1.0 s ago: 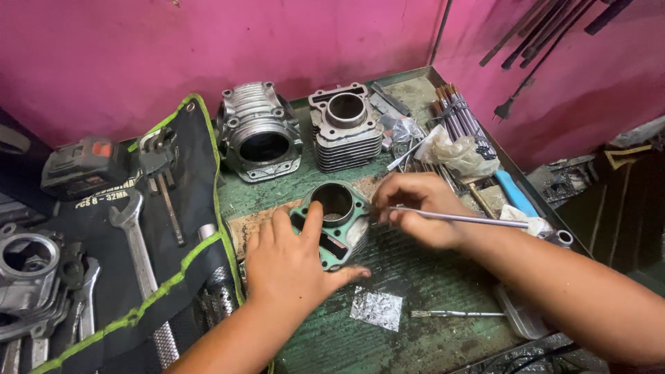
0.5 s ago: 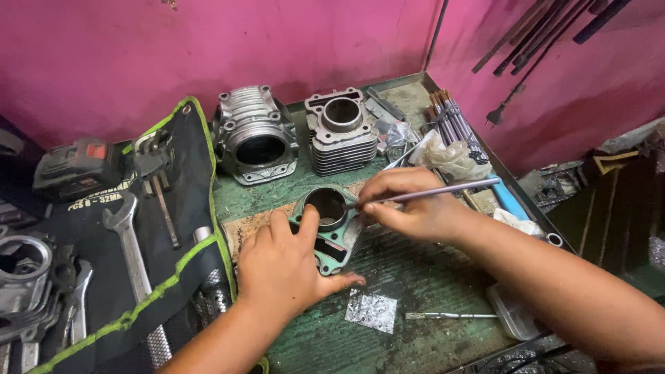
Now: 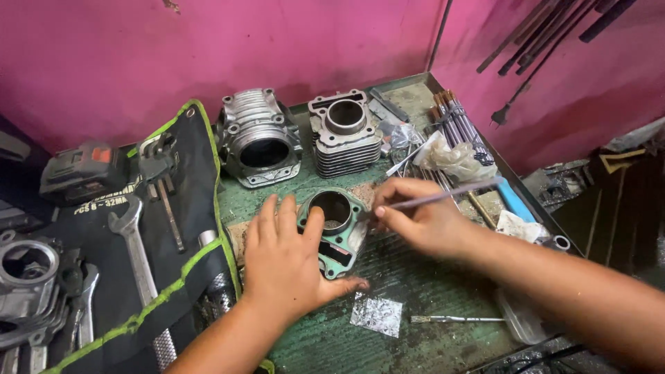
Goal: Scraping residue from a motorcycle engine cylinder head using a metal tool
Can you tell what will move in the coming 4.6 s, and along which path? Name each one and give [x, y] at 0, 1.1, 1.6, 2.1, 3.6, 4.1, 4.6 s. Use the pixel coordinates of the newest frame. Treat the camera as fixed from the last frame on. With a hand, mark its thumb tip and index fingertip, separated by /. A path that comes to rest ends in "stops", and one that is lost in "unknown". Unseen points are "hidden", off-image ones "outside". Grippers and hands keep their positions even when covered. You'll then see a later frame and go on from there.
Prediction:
long thin metal scraper: [434, 197] [424, 238] [428, 213] [423, 237] [427, 233] [415, 211] [418, 230]
left hand: [368, 286]/[312, 212] [355, 285]/[326, 228] [370, 296]/[322, 230] [369, 290]/[330, 221] [365, 290]/[341, 207] stops
right hand: [376, 211]/[376, 216] [370, 242]/[372, 244] [378, 223]/[379, 234] [369, 248]/[367, 244] [370, 238]/[369, 238] [367, 219]/[368, 219] [365, 242]/[359, 238]

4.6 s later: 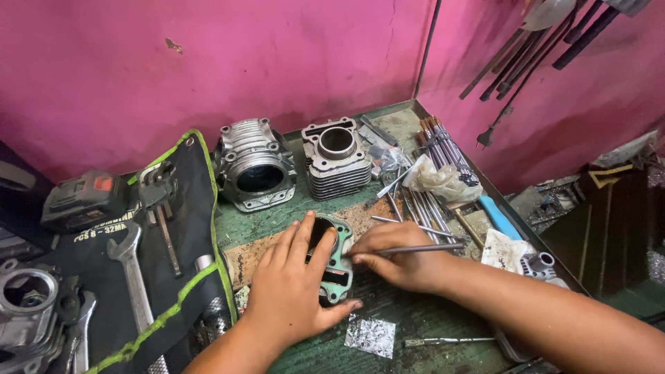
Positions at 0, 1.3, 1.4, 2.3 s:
long thin metal scraper: [404, 249] [405, 240] [407, 239] [418, 219]
right hand: [354, 262]/[348, 258] [357, 243]/[356, 241] [362, 236]/[360, 236] [368, 228]/[367, 231]

